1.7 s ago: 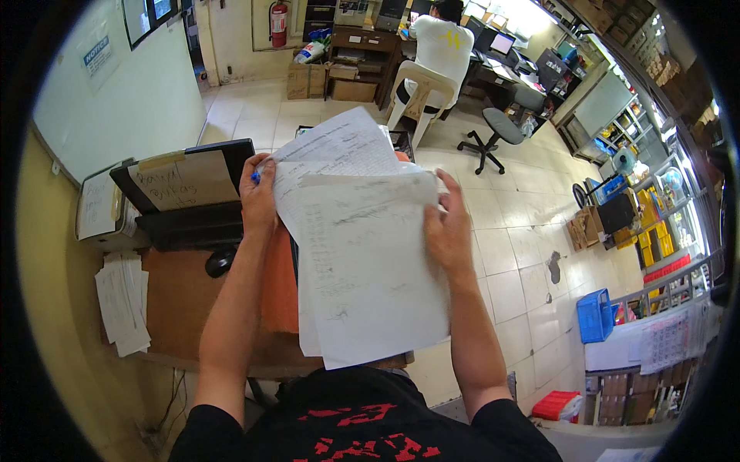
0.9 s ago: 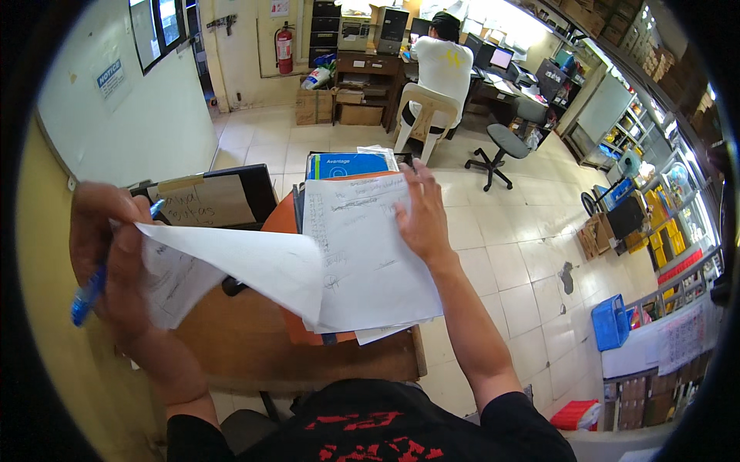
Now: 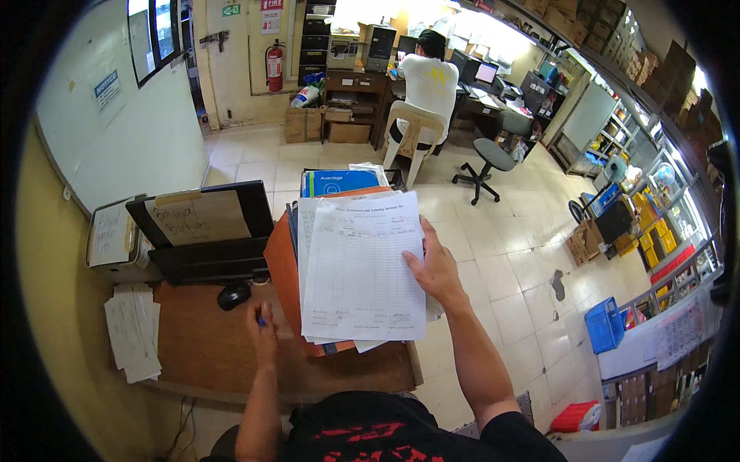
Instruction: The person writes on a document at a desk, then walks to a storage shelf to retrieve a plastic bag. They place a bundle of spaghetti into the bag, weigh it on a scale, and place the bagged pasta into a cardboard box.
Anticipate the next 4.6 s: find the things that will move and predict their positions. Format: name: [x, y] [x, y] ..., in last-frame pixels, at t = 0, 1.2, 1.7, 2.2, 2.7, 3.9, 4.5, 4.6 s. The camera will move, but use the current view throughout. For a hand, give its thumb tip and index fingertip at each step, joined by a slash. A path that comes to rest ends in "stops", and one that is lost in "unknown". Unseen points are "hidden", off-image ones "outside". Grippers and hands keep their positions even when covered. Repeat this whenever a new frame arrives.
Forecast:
blue pen: [260, 320] [324, 378] [408, 331] [395, 261] [408, 260] [407, 239] [398, 251] [394, 238]
printed paper form: [365, 268] [375, 252] stops
orange folder of papers: [345, 271] [345, 271] [354, 260] [353, 251] [348, 245] [346, 250] stops
left hand: [265, 304]/[269, 306] [343, 382]/[326, 322] [354, 360]/[354, 322] [353, 342]/[361, 303] [357, 340]/[365, 301] [350, 338]/[359, 298] [361, 335]/[361, 297] [370, 337]/[368, 302]
right hand: [409, 255]/[422, 221] [320, 371]/[312, 351] [387, 351]/[407, 330] [398, 241]/[371, 250] [393, 255]/[393, 272] [391, 223]/[380, 231] [375, 243]/[368, 245] [370, 231]/[367, 230]

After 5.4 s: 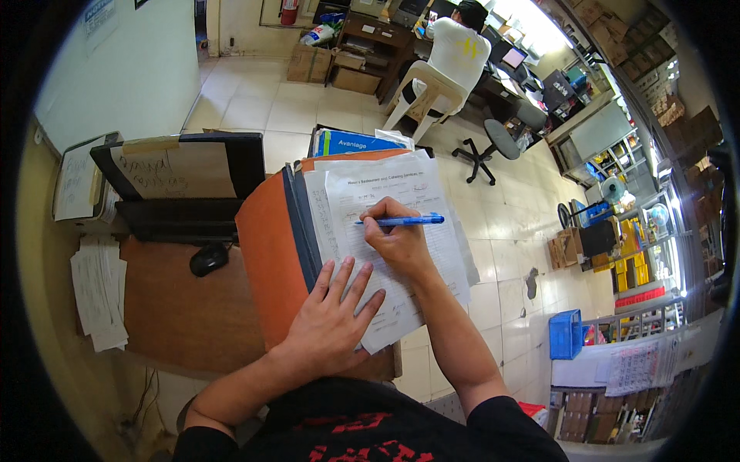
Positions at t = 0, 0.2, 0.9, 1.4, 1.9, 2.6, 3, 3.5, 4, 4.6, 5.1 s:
blue pen: [400, 221] [394, 221] [417, 214] [407, 215] [411, 213] [420, 212] [416, 211] [417, 210] [420, 210] stops
right hand: [365, 222]/[366, 220] [363, 222]/[364, 220] [380, 214]/[382, 212] [375, 217]/[381, 216] [379, 215]/[382, 214] [388, 214]/[390, 213] [385, 212]/[387, 212] [386, 213]/[387, 212] [387, 212]/[389, 212] stops

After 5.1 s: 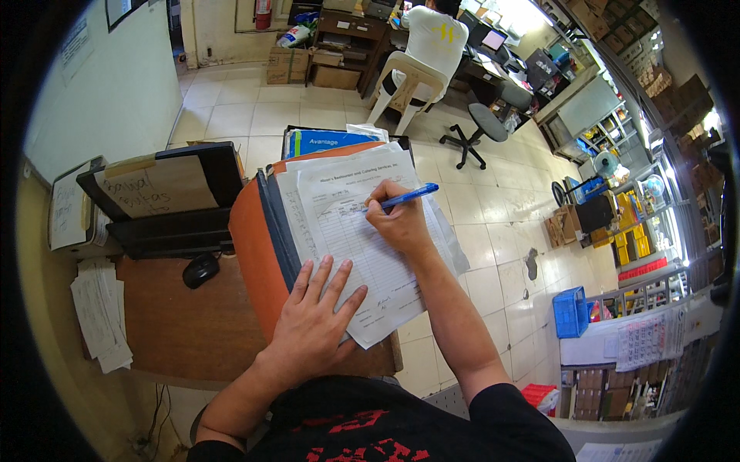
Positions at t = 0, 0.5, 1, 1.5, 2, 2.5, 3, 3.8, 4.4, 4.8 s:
blue pen: [402, 199] [414, 198] [393, 248] [382, 215] [391, 211] [379, 222] [381, 219] [378, 220] [389, 219] [388, 220]
right hand: [370, 205]/[371, 205] [390, 177]/[383, 176] [367, 240]/[359, 237] [351, 214]/[355, 215] [359, 211]/[363, 211] [348, 220]/[353, 219] [350, 221]/[356, 221] [348, 221]/[352, 219] [360, 218]/[366, 219] [359, 219]/[365, 219]

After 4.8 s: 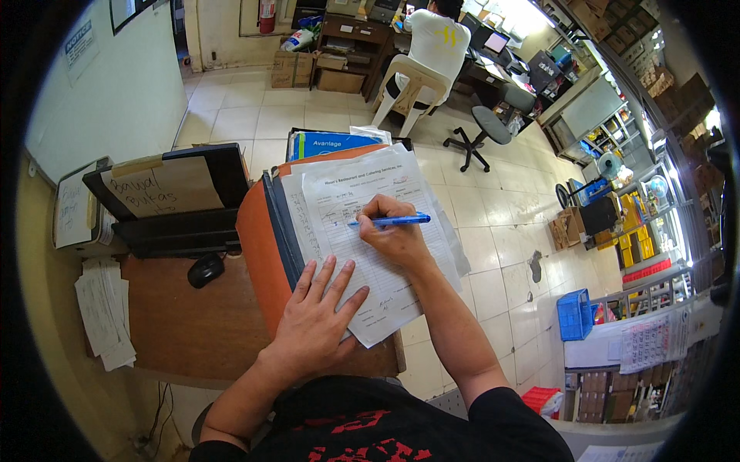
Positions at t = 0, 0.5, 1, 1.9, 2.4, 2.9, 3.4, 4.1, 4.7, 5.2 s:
blue pen: [391, 221] [392, 220] [393, 219] [401, 215] [399, 219] [400, 217] [402, 216] [402, 216] [406, 214] [410, 213]
right hand: [362, 219]/[368, 220] [364, 217]/[369, 218] [365, 216]/[371, 217] [371, 211]/[373, 212] [370, 218]/[374, 217] [371, 215]/[374, 214] [372, 214]/[375, 213] [374, 213]/[377, 212] [377, 212]/[380, 213] [381, 209]/[383, 211]

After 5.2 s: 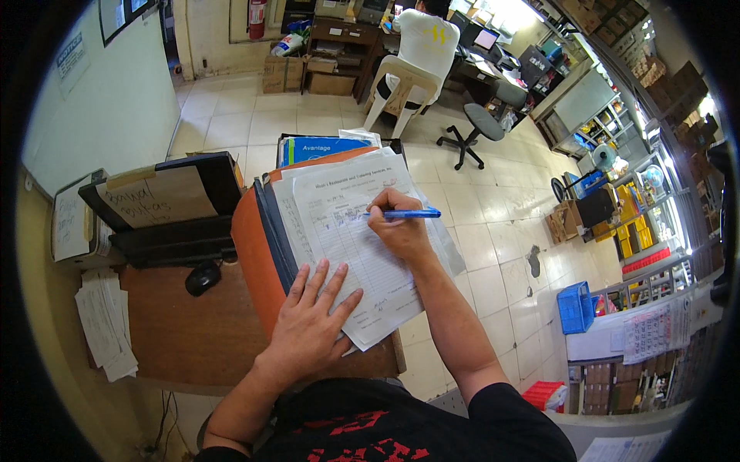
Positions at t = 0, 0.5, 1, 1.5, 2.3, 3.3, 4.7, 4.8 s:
blue pen: [401, 214] [402, 215] [403, 213] [406, 212] [395, 214] [448, 263] [417, 326] [414, 332]
left hand: [350, 334]/[360, 293] [350, 334]/[359, 293] [350, 334]/[360, 293] [351, 334]/[359, 293] [348, 332]/[358, 292] [258, 329]/[268, 324] [284, 321]/[268, 291] [279, 329]/[266, 301]
right hand: [372, 211]/[375, 213] [371, 213]/[375, 215] [372, 211]/[375, 213] [377, 211]/[377, 211] [362, 210]/[364, 210] [427, 248]/[444, 239] [410, 311]/[428, 280] [403, 323]/[422, 290]

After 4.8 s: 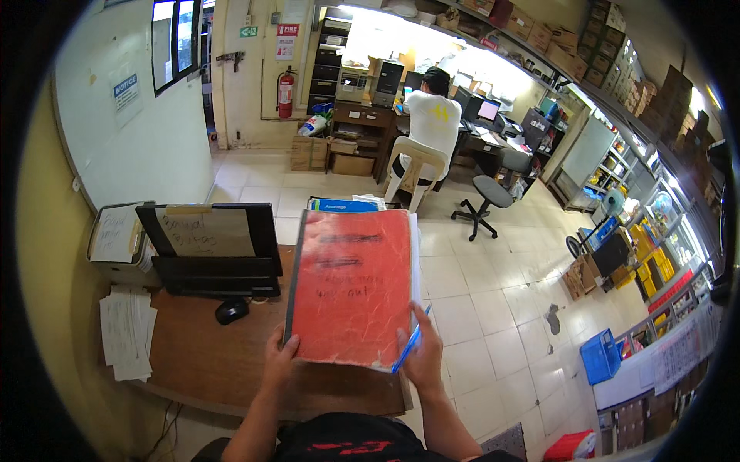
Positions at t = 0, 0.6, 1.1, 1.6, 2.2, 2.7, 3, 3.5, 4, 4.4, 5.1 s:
blue pen: [412, 340] [342, 402] [354, 406] [400, 417] [457, 442] [537, 438] [550, 395] [551, 418] [605, 352] [618, 337] [636, 295]
orange folder of papers: [353, 288] [259, 336] [237, 383] [318, 379] [370, 297] [358, 300] hidden hidden hidden hidden hidden
left hand: [298, 337]/[290, 317] [231, 399]/[242, 376] [240, 430]/[238, 419] [289, 409]/[289, 394] [346, 316]/[355, 312] [363, 329]/[365, 334] [429, 360]/[427, 367] [555, 272]/[553, 274] [564, 292]/[559, 295] [584, 271]/[583, 274] [612, 268]/[611, 269]
right hand: [402, 331]/[417, 304] [296, 386]/[297, 383] [332, 399]/[331, 388] [387, 408]/[388, 401] [456, 434]/[459, 428] [536, 430]/[537, 427] [549, 390]/[549, 386] [553, 411]/[546, 415] [602, 346]/[600, 347] [616, 334]/[613, 337] [637, 296]/[636, 297]

